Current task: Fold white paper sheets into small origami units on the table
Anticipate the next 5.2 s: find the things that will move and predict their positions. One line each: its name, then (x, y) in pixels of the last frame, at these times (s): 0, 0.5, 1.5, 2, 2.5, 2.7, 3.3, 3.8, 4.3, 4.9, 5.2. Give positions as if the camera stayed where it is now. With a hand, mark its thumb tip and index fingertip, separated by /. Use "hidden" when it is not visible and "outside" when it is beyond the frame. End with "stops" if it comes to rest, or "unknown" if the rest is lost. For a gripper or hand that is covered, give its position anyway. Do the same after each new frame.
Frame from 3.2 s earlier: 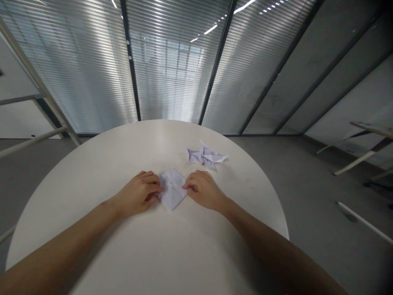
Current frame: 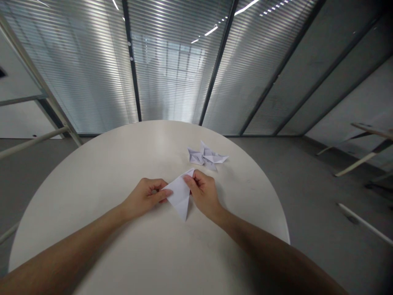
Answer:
white folded paper boat: (180, 193) (178, 195) (171, 181) (168, 176) (173, 187) (172, 187) (171, 195) (172, 193) (164, 192) (163, 188) (165, 191)
left hand: (171, 191)/(167, 199) (170, 189)/(166, 198) (163, 179)/(160, 189) (158, 173)/(156, 183) (164, 178)/(162, 189) (165, 181)/(162, 176) (172, 196)/(176, 189) (176, 203)/(171, 189) (166, 194)/(172, 173) (165, 188)/(169, 180) (161, 186)/(166, 176)
right hand: (186, 176)/(190, 186) (178, 184)/(180, 188) (175, 189)/(181, 201) (172, 197)/(179, 206) (175, 188)/(175, 186) (173, 190)/(174, 183) (171, 194)/(175, 185) (168, 198)/(175, 182) (164, 201)/(171, 182) (161, 204)/(166, 183) (170, 199)/(168, 179)

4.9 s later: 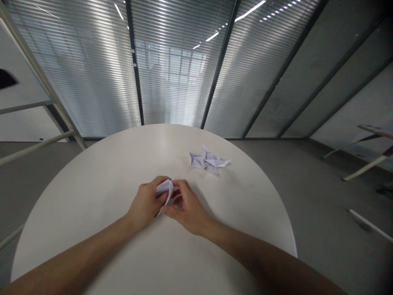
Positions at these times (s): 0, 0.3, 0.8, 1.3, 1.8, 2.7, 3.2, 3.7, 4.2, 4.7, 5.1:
white folded paper boat: (165, 193) (167, 196) (170, 201) (173, 200) (172, 201) (172, 204) (172, 204) (172, 204) (171, 200) (171, 205) (173, 208)
left hand: (167, 193)/(170, 185) (163, 191)/(168, 181) (160, 195)/(168, 189) (165, 208)/(171, 198) (172, 211)/(168, 203) (177, 221)/(170, 208) (174, 225)/(170, 206) (166, 212)/(163, 209) (166, 196)/(157, 196) (164, 193)/(165, 189) (167, 196)/(172, 188)
right hand: (163, 210)/(168, 188) (171, 204)/(169, 184) (185, 194)/(176, 195) (184, 205)/(180, 202) (175, 210)/(174, 209) (176, 204)/(169, 189) (179, 215)/(173, 201) (180, 208)/(182, 208) (181, 198)/(188, 198) (175, 198)/(176, 189) (180, 203)/(178, 196)

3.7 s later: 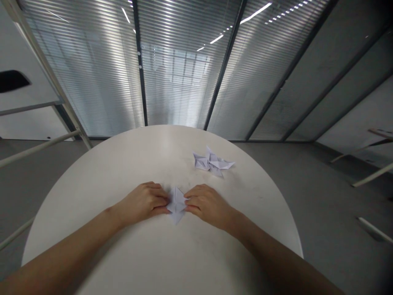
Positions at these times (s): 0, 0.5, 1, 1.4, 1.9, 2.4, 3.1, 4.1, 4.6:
white folded paper boat: (177, 205) (175, 201) (175, 205) (177, 208) (177, 196) (176, 202) (175, 209) (180, 194) (180, 193)
left hand: (170, 212)/(167, 209) (170, 196)/(162, 196) (169, 194)/(169, 190) (172, 196)/(176, 188) (170, 201)/(173, 201) (172, 206)/(170, 203) (168, 210)/(164, 210) (173, 204)/(175, 198) (175, 199)/(180, 182)
right hand: (184, 209)/(186, 208) (185, 198)/(192, 199) (180, 199)/(180, 190) (184, 203)/(182, 196) (188, 195)/(185, 201) (182, 203)/(181, 201) (189, 210)/(181, 208) (181, 195)/(185, 203) (182, 197)/(177, 196)

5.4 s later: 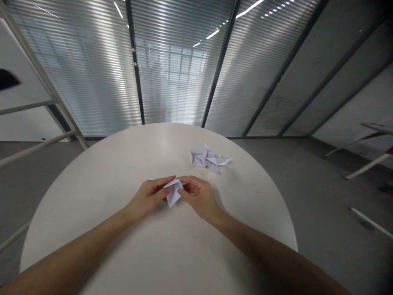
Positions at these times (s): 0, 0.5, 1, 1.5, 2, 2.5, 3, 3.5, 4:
white folded paper boat: (174, 192) (173, 197) (173, 199) (172, 199) (170, 203) (170, 201) (169, 194) (170, 189) (173, 192)
left hand: (172, 189)/(177, 178) (167, 199)/(174, 196) (169, 195)/(163, 200) (168, 195)/(162, 198) (166, 197)/(169, 201) (167, 194)/(167, 191) (165, 196)/(164, 193) (169, 192)/(161, 190) (171, 192)/(165, 198)
right hand: (178, 191)/(176, 181) (182, 201)/(175, 201) (177, 196)/(183, 199) (173, 199)/(177, 196) (173, 201)/(177, 206) (172, 195)/(178, 200) (171, 200)/(177, 200) (173, 193)/(174, 193) (176, 189)/(181, 197)

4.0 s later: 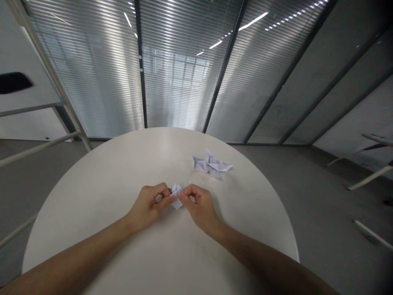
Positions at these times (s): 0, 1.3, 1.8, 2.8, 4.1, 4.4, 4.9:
white folded paper boat: (176, 197) (177, 198) (175, 204) (176, 206) (175, 209) (176, 210) (178, 207)
left hand: (174, 196)/(168, 203) (172, 192)/(170, 194) (167, 198)/(171, 202) (168, 201)/(166, 205) (168, 201)/(168, 206) (169, 213)/(166, 212) (172, 206)/(170, 208)
right hand: (180, 193)/(184, 202) (180, 199)/(180, 202) (180, 214)/(178, 206) (179, 207)/(179, 209) (182, 208)/(184, 212) (183, 218)/(184, 217) (180, 211)/(183, 211)

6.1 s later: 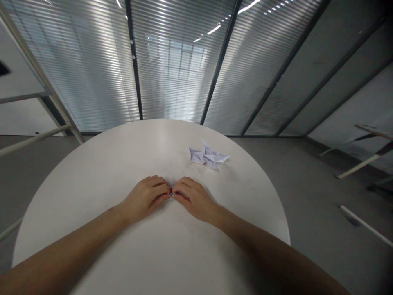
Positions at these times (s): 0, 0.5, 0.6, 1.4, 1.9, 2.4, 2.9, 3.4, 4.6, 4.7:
white folded paper boat: (171, 193) (172, 194) (172, 189) (172, 171) (171, 178) (198, 166) (201, 167) stops
left hand: (170, 195)/(170, 197) (165, 186)/(166, 191) (163, 182)/(163, 187) (151, 167)/(148, 168) (152, 170)/(149, 171) (149, 168)/(147, 169) (134, 158)/(136, 163) (94, 168)/(113, 140) (150, 291)/(170, 223) (151, 282)/(172, 231)
right hand: (174, 195)/(173, 196) (180, 186)/(179, 190) (185, 181)/(183, 185) (197, 169)/(197, 171) (193, 177)/(193, 180) (213, 166)/(212, 167) (221, 160)/(221, 162) (318, 161)/(271, 133) (202, 278)/(188, 225) (201, 259)/(191, 230)

